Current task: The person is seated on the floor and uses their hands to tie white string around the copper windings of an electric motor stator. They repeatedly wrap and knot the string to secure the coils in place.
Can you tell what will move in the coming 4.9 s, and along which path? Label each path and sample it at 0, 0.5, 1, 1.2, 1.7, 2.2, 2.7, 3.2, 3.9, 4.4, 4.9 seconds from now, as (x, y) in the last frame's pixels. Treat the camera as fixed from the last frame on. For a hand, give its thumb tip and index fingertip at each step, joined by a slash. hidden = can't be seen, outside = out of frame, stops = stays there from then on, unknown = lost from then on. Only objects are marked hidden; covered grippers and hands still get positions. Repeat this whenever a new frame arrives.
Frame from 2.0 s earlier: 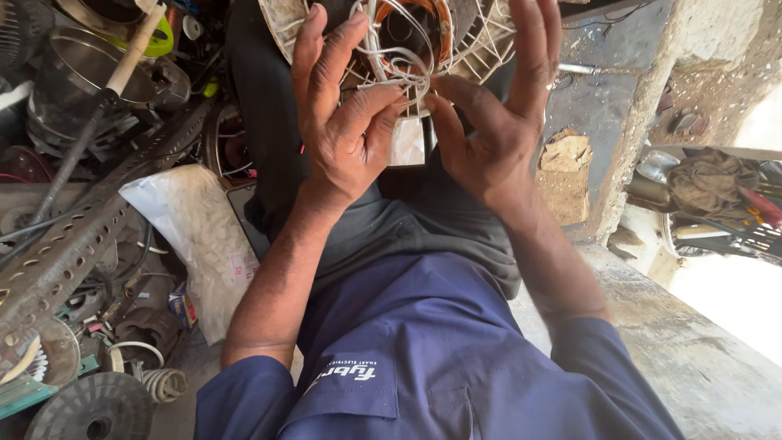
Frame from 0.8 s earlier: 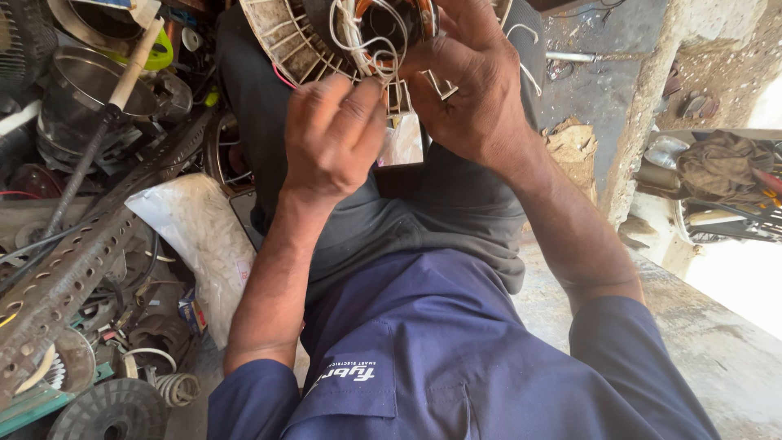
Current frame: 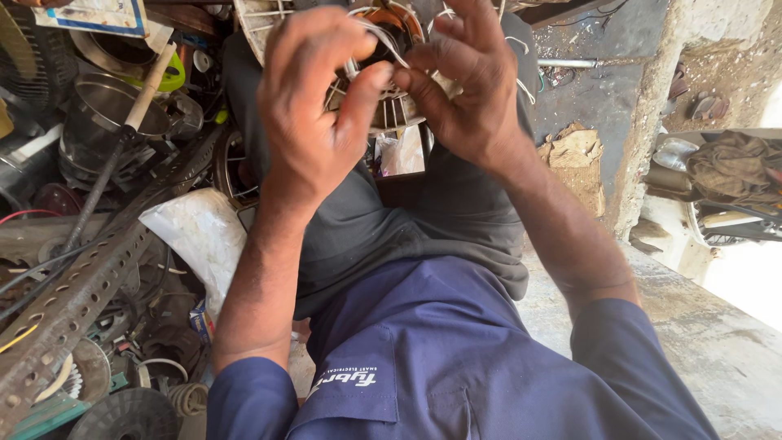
white binding string: (389, 49) (382, 51) (374, 58) (379, 57) (380, 56) (385, 53) (393, 58) (396, 59) (423, 109) (445, 106) (443, 82)
left hand: (377, 72)/(369, 59) (380, 96)/(367, 91) (385, 86)/(382, 92) (386, 96)/(384, 91) (391, 92)/(389, 90) (386, 84)/(385, 80) (390, 80)/(384, 83) (394, 82)/(387, 82) (387, 92)/(387, 71) (385, 93)/(386, 71) (392, 115)/(374, 76)
right hand: (393, 76)/(406, 59) (397, 69)/(410, 54) (378, 75)/(397, 63) (380, 77)/(396, 62) (396, 103)/(420, 51) (404, 100)/(420, 52) (430, 92)/(444, 51) (454, 109)/(461, 109) (434, 148)/(451, 151) (431, 133)/(455, 85) (438, 94)/(461, 60)

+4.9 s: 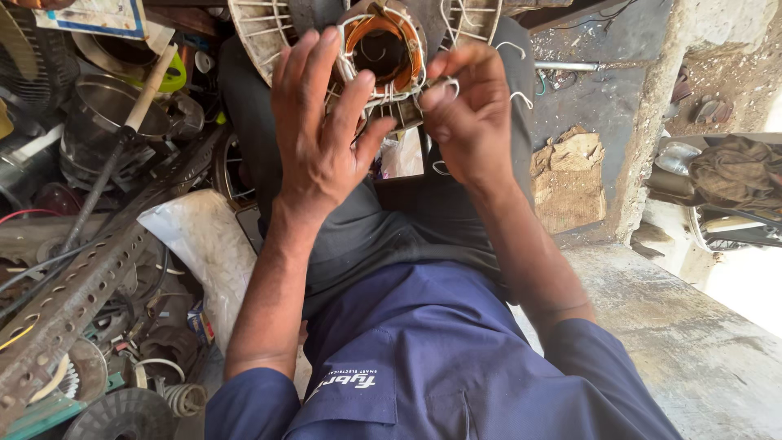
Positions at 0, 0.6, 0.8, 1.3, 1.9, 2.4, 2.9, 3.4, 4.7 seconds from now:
white binding string: (435, 86) (414, 83) (416, 82) (416, 82) (419, 86) (418, 82) (420, 76) (417, 69) (445, 52)
left hand: (386, 118)/(367, 80) (359, 125)/(353, 121) (349, 126)/(345, 115) (363, 119)/(361, 110) (363, 114)/(351, 105) (373, 105)/(368, 99) (366, 109)/(373, 94) (404, 93)/(392, 85) (360, 92)/(372, 71)
right hand: (430, 98)/(453, 65) (389, 103)/(426, 23) (393, 100)/(430, 24) (391, 103)/(427, 19) (399, 102)/(430, 29) (397, 95)/(428, 23) (403, 91)/(427, 22) (406, 86)/(429, 22) (394, 106)/(383, 76)

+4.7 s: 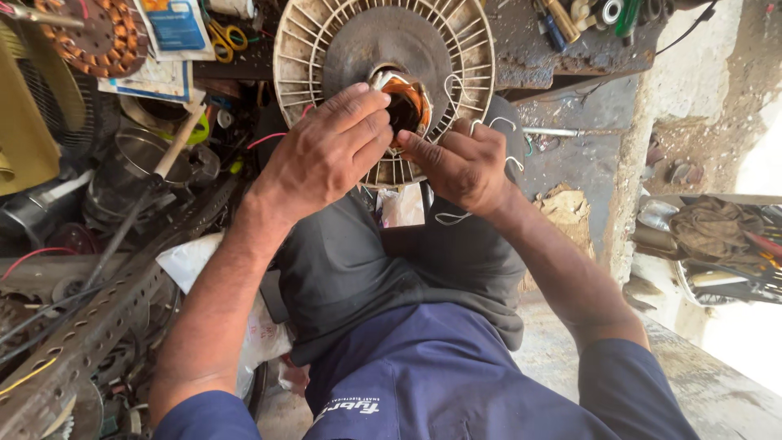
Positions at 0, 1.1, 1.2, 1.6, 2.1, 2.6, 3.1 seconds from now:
copper-wound motor stator: (393, 110) (398, 92) (399, 94) (397, 93) (397, 97) (397, 96) (393, 101)
white binding string: (452, 112) (455, 89) (456, 91) (464, 88) (460, 83) (454, 83) (452, 89)
left hand: (380, 142)/(391, 125) (322, 90)/(316, 73) (346, 91)/(330, 62) (378, 100)/(365, 59) (400, 135)/(395, 127) (404, 130)/(395, 127) (361, 153)/(341, 110)
right hand: (407, 154)/(401, 130) (423, 145)/(402, 121) (417, 141)/(401, 117) (408, 145)/(401, 125) (416, 144)/(408, 116) (408, 137)/(415, 106) (408, 145)/(417, 103)

